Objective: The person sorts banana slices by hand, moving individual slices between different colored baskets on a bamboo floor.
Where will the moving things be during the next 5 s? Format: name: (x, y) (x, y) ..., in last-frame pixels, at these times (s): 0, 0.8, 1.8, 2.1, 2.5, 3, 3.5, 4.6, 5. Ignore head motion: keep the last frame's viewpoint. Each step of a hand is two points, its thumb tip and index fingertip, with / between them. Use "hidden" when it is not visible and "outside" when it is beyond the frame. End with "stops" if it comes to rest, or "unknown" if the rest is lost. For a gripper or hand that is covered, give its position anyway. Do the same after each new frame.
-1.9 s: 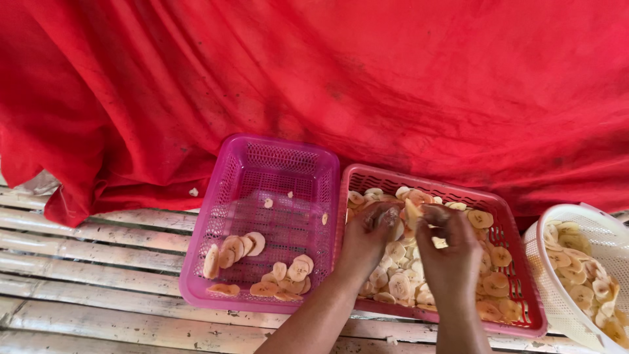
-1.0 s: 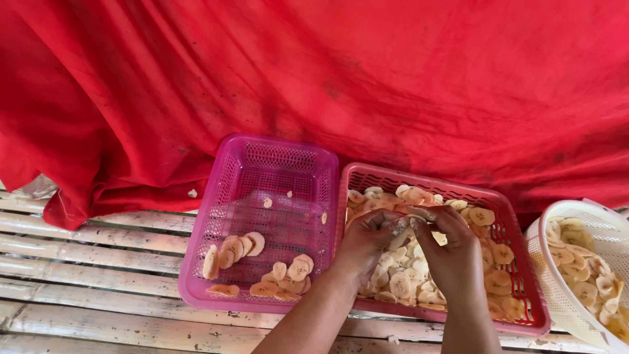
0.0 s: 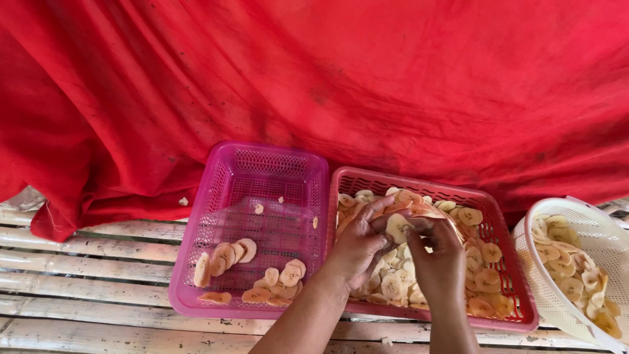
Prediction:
purple plastic basket: (254, 230) (254, 230) (256, 234) (251, 238) (247, 259) (242, 257) stops
small clump of banana slices: (398, 227) (416, 233) hidden hidden hidden hidden hidden hidden hidden
fanned stack of banana slices: (225, 258) (225, 258) (222, 290) (222, 300) (209, 330) (268, 239) (332, 244) (359, 245) (366, 242)
left hand: (391, 236)/(391, 200) (403, 245)/(400, 222) (202, 297)/(219, 287) (212, 317)/(210, 307) outside/(214, 329) (262, 232)/(269, 229) (325, 251)/(338, 235) (369, 263)/(361, 231) (377, 261)/(367, 224)
right hand: (409, 231)/(412, 222) (422, 235)/(421, 220) (451, 233)/(455, 223) (444, 237)/(447, 226) (440, 238)/(442, 226) (373, 251)/(370, 241) (346, 275)/(346, 251) (394, 265)/(391, 245) (462, 254)/(463, 226)

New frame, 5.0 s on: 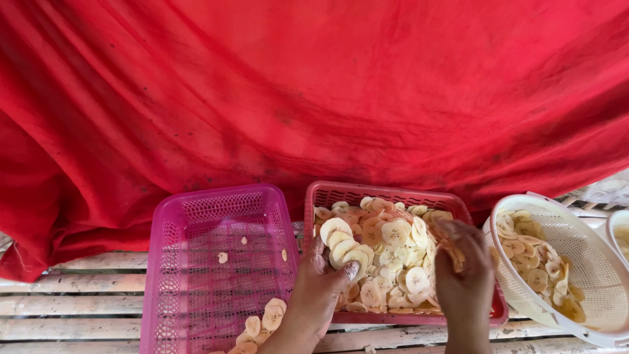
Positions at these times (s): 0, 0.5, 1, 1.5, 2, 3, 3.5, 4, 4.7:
fanned stack of banana slices: (345, 249) (357, 251) (359, 253) (348, 257) (347, 265) (365, 252) (360, 258) (357, 257) hidden
left hand: (358, 265)/(347, 227) (372, 272)/(359, 235) (380, 274)/(361, 231) (337, 260)/(339, 240) (340, 268)/(342, 251) (361, 266)/(363, 237) (357, 256)/(365, 250) (345, 260)/(354, 232) (278, 287)/(269, 276)
right hand: (439, 249)/(438, 222) (406, 261)/(405, 241) (390, 274)/(387, 256) (431, 258)/(428, 246) (358, 293)/(363, 261) (381, 267)/(379, 246) (438, 247)/(438, 234) (458, 244)/(454, 226) (451, 255)/(446, 242)

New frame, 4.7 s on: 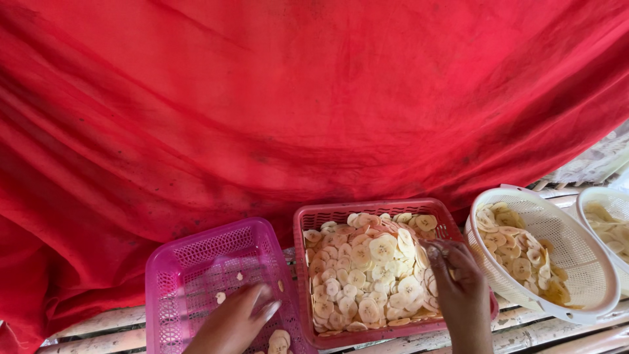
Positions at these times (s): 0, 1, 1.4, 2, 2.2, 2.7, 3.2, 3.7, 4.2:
bunch of peach-tinted banana slices: (278, 343) (263, 349) outside (238, 309) (278, 301) (323, 261) (335, 250) (338, 256) (351, 254)
left hand: (277, 307)/(267, 297) (266, 352)/(268, 348) outside (255, 272)/(278, 274) (284, 268)/(299, 260) (319, 236)/(333, 225) (329, 228)/(340, 223) (331, 235)/(345, 226) (343, 234)/(358, 223)
right hand: (431, 254)/(426, 243) outside (285, 341)/(279, 325) (291, 319)/(285, 279) (301, 295)/(299, 267) (400, 226)/(395, 219) (344, 258)/(338, 237) (352, 251)/(353, 240) (356, 253)/(363, 233)

